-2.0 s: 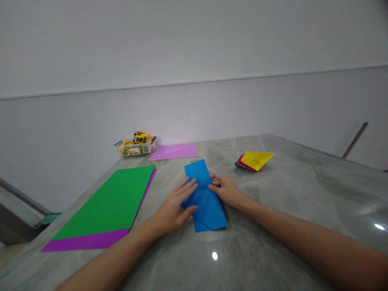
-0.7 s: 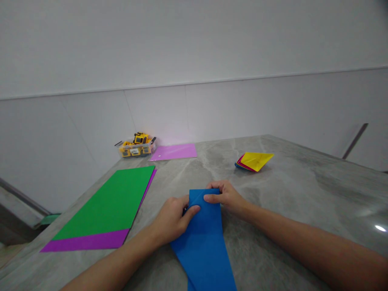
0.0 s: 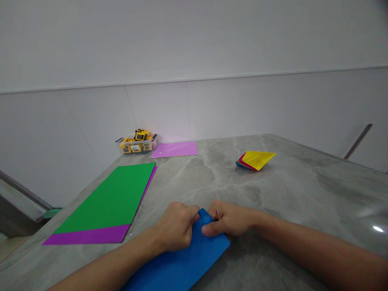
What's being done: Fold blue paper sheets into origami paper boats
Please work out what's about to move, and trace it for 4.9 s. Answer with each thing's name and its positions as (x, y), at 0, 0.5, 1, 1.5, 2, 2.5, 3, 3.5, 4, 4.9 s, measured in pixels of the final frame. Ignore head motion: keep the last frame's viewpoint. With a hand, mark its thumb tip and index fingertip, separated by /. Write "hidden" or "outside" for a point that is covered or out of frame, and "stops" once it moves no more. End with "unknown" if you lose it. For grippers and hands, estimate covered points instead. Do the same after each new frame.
folded blue paper sheet: (179, 260) (173, 247) (179, 222) (201, 209) (195, 196) (186, 185) (186, 185) (199, 215) (196, 197) (195, 188)
left hand: (194, 222)/(193, 229) (185, 213)/(189, 213) (176, 179)/(173, 191) (191, 192)/(189, 192) (187, 187)/(190, 191) (178, 178)/(181, 175) (177, 179)/(180, 175) (188, 201)/(194, 194) (183, 190)/(182, 180) (187, 204)/(197, 199)
right hand: (204, 233)/(224, 236) (197, 213)/(220, 225) (206, 221)/(198, 222) (199, 200)/(198, 203) (203, 209)/(197, 205) (205, 201)/(204, 208) (206, 203)/(210, 214) (215, 182)/(210, 173) (208, 200)/(201, 197) (203, 199)/(197, 196)

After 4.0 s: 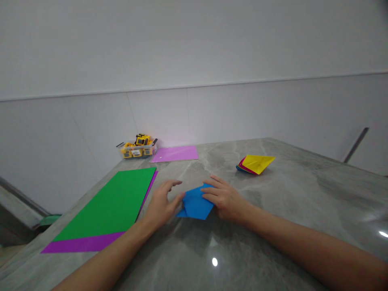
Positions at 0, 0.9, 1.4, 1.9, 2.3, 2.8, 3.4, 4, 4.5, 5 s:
folded blue paper sheet: (198, 202) (196, 193) (194, 200) (192, 200) (192, 203) (185, 218) (187, 221) (197, 234) (195, 243) (197, 235)
left hand: (185, 195)/(184, 185) (189, 209)/(199, 204) (188, 215)/(196, 212) (186, 211)/(193, 210) (183, 211)/(169, 216) (185, 222)/(167, 220) (195, 204)/(194, 211) (203, 217)/(200, 220) (204, 209)/(205, 221) unknown
right hand: (210, 205)/(202, 202) (205, 204)/(198, 201) (205, 212)/(204, 212) unknown

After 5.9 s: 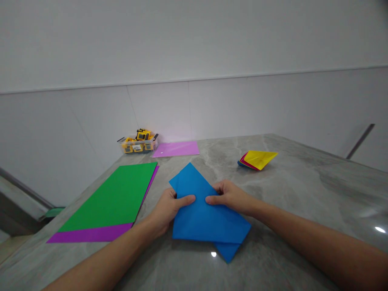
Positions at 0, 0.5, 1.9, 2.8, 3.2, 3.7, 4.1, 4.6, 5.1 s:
folded blue paper sheet: (205, 214) (211, 240) (200, 200) (195, 230) (192, 239) (193, 243) (192, 245) (193, 241) (191, 243)
left hand: (196, 195)/(195, 188) (196, 218)/(197, 209) (189, 186)/(185, 185) (193, 188)/(194, 201) (199, 200)/(196, 215) (203, 207)/(203, 228) (204, 209)/(211, 234) (206, 205)/(208, 222) (206, 206)/(209, 226)
right hand: (207, 202)/(206, 205) (209, 220)/(210, 217) (211, 195)/(200, 184) (197, 222)/(193, 206) (198, 211)/(204, 223) (199, 220)/(214, 234) (203, 206)/(216, 227) (202, 202)/(214, 222) (207, 193)/(216, 218)

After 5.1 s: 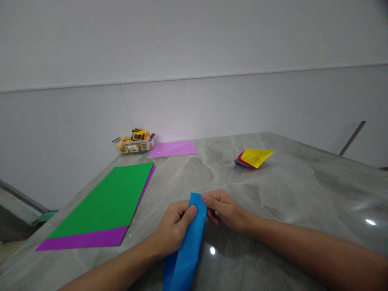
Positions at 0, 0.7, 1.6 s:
left hand: (202, 207)/(205, 227) (201, 205)/(208, 226) (201, 205)/(201, 220)
right hand: (203, 194)/(213, 219) (199, 204)/(213, 233) (198, 207)/(217, 230)

